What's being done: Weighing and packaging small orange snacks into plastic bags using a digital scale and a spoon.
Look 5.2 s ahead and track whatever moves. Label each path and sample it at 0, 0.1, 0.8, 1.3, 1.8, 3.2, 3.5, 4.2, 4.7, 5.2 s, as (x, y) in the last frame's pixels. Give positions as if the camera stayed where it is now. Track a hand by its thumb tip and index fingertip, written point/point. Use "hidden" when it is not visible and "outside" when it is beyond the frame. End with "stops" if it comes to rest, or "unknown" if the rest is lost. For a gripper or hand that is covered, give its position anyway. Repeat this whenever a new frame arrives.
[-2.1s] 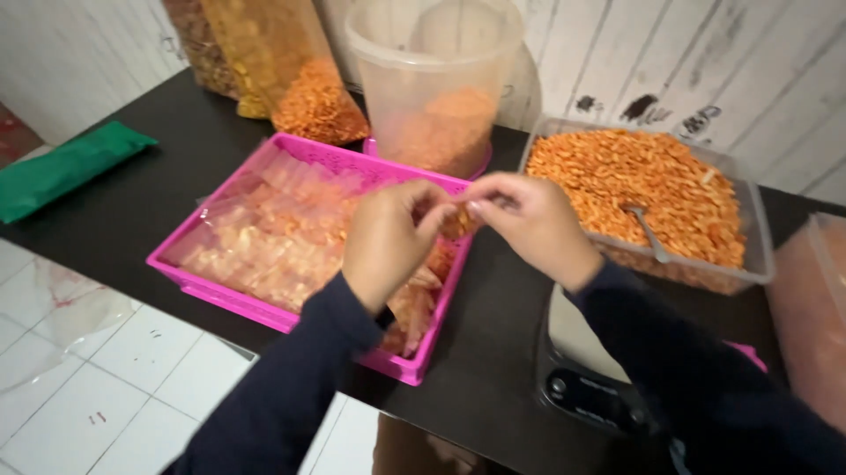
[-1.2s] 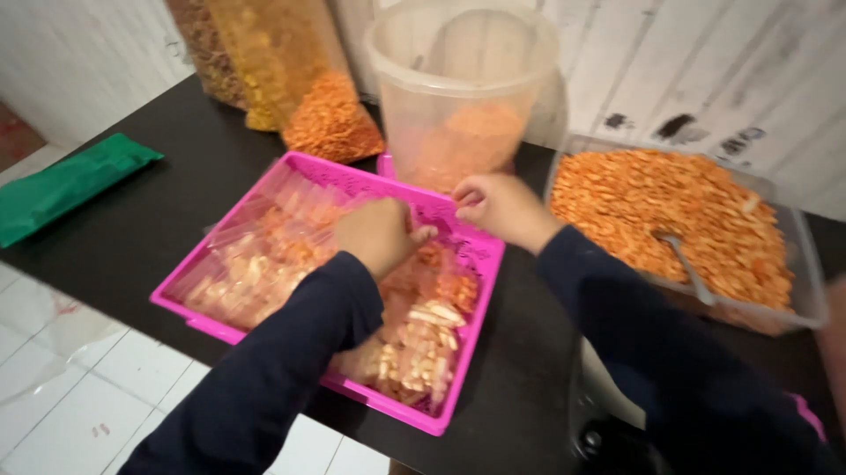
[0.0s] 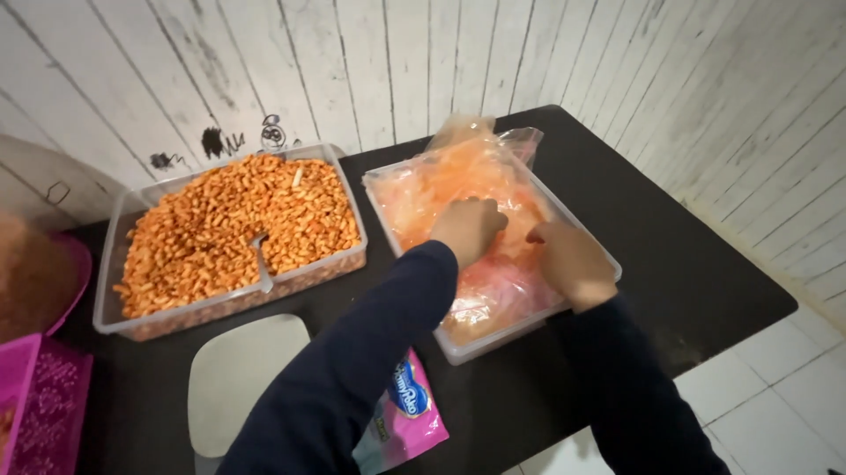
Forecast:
metal spoon: (262, 261) (262, 261) (262, 261) (262, 261) (262, 261) (253, 250) (248, 257) (228, 266) (248, 209) (268, 186)
small clear zip bag: hidden hidden (516, 209) (403, 249) (246, 246) (166, 235) (166, 235) (163, 236) (164, 236) (175, 240)
left hand: (490, 225)/(496, 232) (486, 224)/(490, 229) (501, 224)/(509, 191) (387, 277)/(374, 196) (240, 251)/(233, 247) (188, 231)/(160, 208) (189, 231)/(160, 208) (191, 230)/(164, 209) (195, 232)/(164, 210) (210, 236)/(173, 211)
right hand: (550, 248)/(532, 238) (546, 249)/(530, 229) (533, 232)/(544, 200) (424, 255)/(427, 239) (265, 238)/(273, 211) (269, 279)/(277, 261) (269, 254)/(254, 266) (234, 271)/(223, 274) (254, 175)/(258, 188) (298, 150)/(302, 162)

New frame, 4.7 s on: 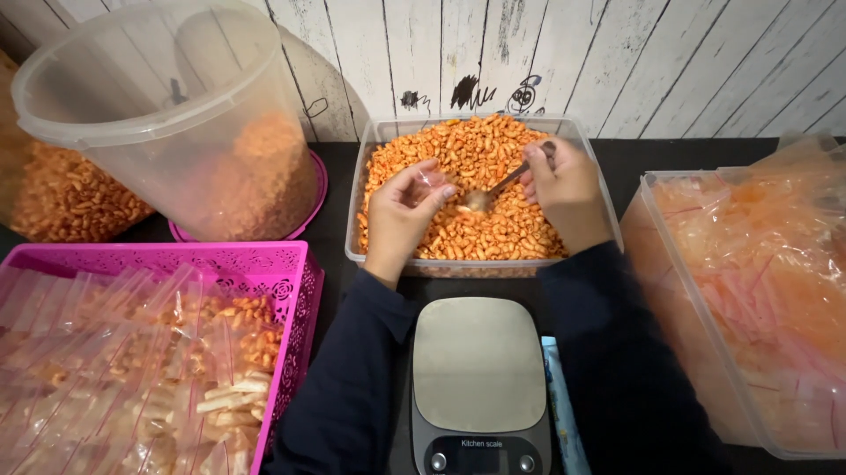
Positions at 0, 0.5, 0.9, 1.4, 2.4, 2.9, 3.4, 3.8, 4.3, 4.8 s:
metal spoon: (506, 181) (532, 161) (500, 163) (517, 183) (528, 161) (499, 150) (505, 189) (528, 178) (496, 165) (515, 146)
small clear zip bag: (426, 186) (433, 193) (439, 196) (432, 192) (436, 196) (436, 196) (435, 191) (430, 189) (446, 197) (438, 194)
left hand: (455, 191)/(433, 159) (465, 199)/(440, 163) (474, 214)/(450, 161) (463, 199)/(438, 161) (462, 208)/(445, 167) (464, 203)/(438, 156) (464, 203)/(435, 157) (454, 198)/(431, 156) (472, 214)/(445, 159) (440, 184)/(437, 152)
right hand: (530, 147)/(522, 161) (587, 130)/(582, 145) (546, 125)/(534, 134) (554, 136)/(544, 152) (593, 121)/(583, 137) (560, 116)/(545, 122) (527, 159)/(521, 173) (576, 140)/(569, 154) (530, 135)/(520, 138) (547, 134)/(540, 142)

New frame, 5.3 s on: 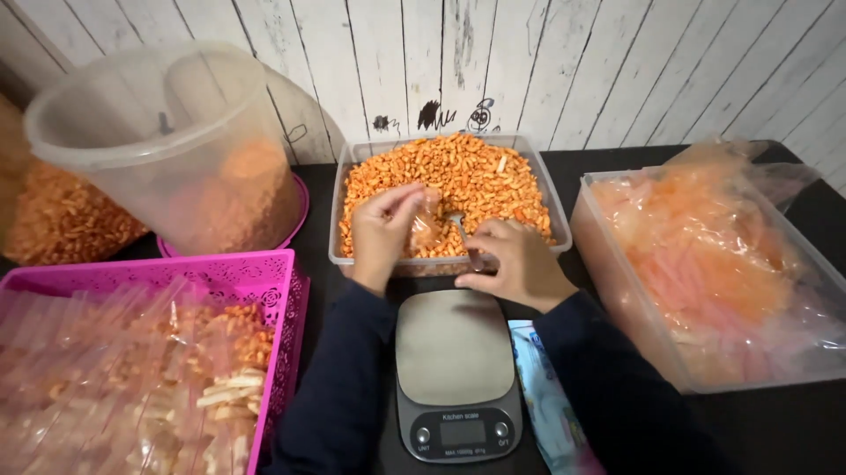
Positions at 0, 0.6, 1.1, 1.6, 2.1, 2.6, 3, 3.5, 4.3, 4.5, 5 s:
small clear zip bag: (424, 224) (453, 361) (450, 356) (448, 354) (397, 382) (220, 301) (248, 331) (246, 328) stops
left hand: (425, 196)/(423, 184) (452, 318)/(443, 291) (411, 301)/(402, 282) (435, 318)/(423, 319) (397, 362)/(389, 356) (198, 310)/(206, 304) (213, 325)/(206, 330) (269, 277)/(249, 280) (644, 245)/(643, 250) (628, 242)/(628, 249) (722, 279)/(717, 270)
right hand: (461, 276)/(466, 247) (469, 338)/(467, 326) (500, 308)/(498, 291) (466, 327)/(467, 291) (406, 365)/(395, 332) (225, 277)/(217, 273) (249, 306)/(258, 295) (302, 283)/(309, 275) (714, 297)/(709, 288) (705, 292)/(703, 288) (713, 293)/(704, 277)

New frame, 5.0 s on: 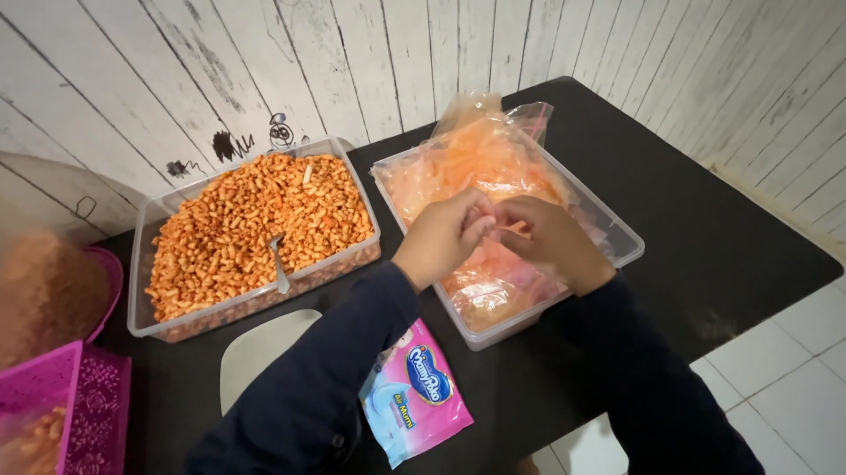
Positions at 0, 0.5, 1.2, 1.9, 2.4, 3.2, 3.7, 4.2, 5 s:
metal spoon: (278, 263) (278, 263) (278, 263) (276, 264) (267, 206) (269, 178) (198, 208) (267, 196) (264, 183)
small clear zip bag: (494, 220) (448, 210) (236, 248) (179, 239) (180, 246) (198, 241) (204, 243) (197, 242) (198, 245)
left hand: (491, 222)/(488, 215) (434, 212)/(439, 195) (244, 257)/(232, 263) (214, 239)/(168, 213) (209, 238)/(180, 223) (233, 244)/(200, 222) (238, 248)/(204, 218) (226, 241)/(196, 220) (226, 246)/(192, 225)
right hand: (491, 237)/(485, 223) (455, 213)/(449, 223) (253, 242)/(244, 225) (291, 265)/(268, 272) (264, 179)/(275, 191) (289, 147)/(290, 157) (200, 195)/(200, 199) (273, 168)/(278, 179) (285, 153)/(284, 164)

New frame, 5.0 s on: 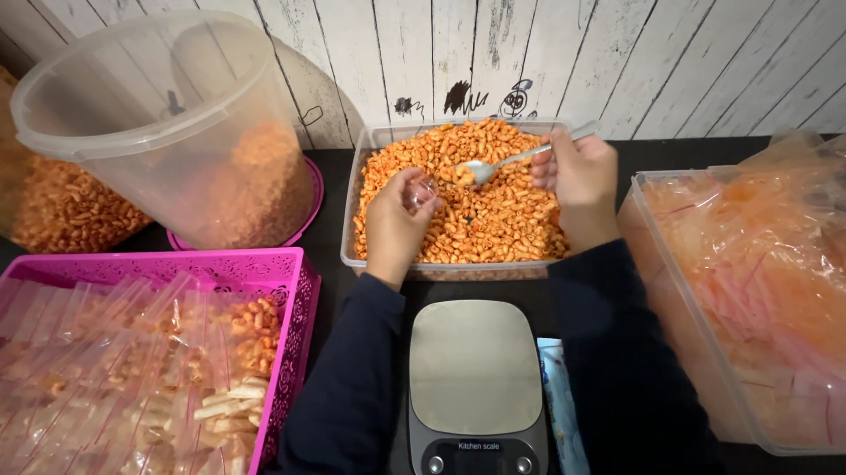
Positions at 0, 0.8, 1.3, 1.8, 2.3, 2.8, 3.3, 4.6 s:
metal spoon: (518, 157) (523, 161) (507, 182) (508, 159) (484, 149) (485, 211) hidden (491, 247)
small clear zip bag: (420, 195) (421, 193) (421, 194) (424, 194) (419, 197) (415, 197) (470, 280) (478, 382)
left hand: (445, 206)/(423, 173) (453, 204)/(425, 172) (452, 205)/(424, 171) (454, 210)/(427, 174) (446, 195)/(423, 167) (419, 170)/(428, 155) (489, 242)/(481, 227) (447, 327)/(441, 312)
right hand: (558, 132)/(546, 142) (548, 133)/(540, 145) (531, 162)/(518, 169) (543, 133)/(534, 142) (515, 133)/(503, 129) (480, 215)/(474, 203) (493, 260)/(492, 233) (515, 335)/(518, 304)

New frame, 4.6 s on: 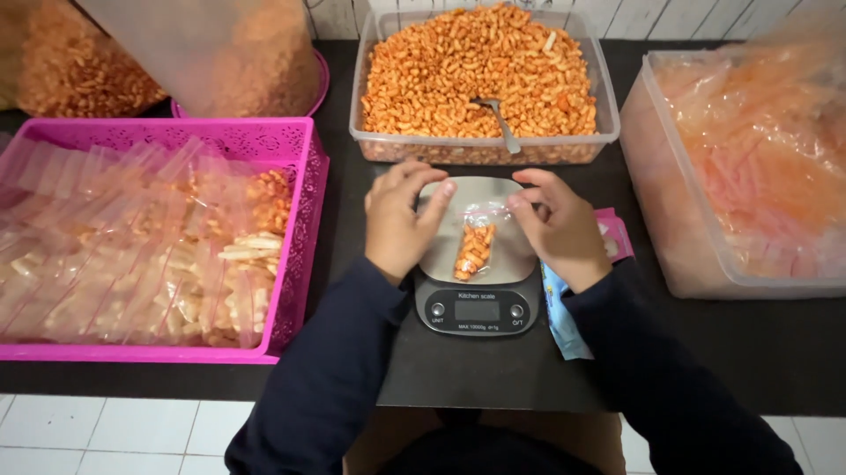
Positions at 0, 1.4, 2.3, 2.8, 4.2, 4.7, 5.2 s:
small clear zip bag: (477, 241) (265, 152) (264, 180) (263, 195) stops
small clear zip bag: hidden hidden hidden hidden (805, 165) (773, 153) (521, 76)
left hand: (451, 188)/(446, 178) (248, 164)/(248, 170) (315, 122)/(300, 136) (705, 175)/(692, 165) (789, 172)/(769, 166) (780, 147)/(796, 122) (525, 93)/(504, 96)
right hand: (514, 202)/(519, 175) (257, 140)/(257, 142) (366, 127)/(361, 116) (763, 168)/(762, 158) (816, 185)/outside (791, 154)/(775, 139) (580, 94)/(577, 74)

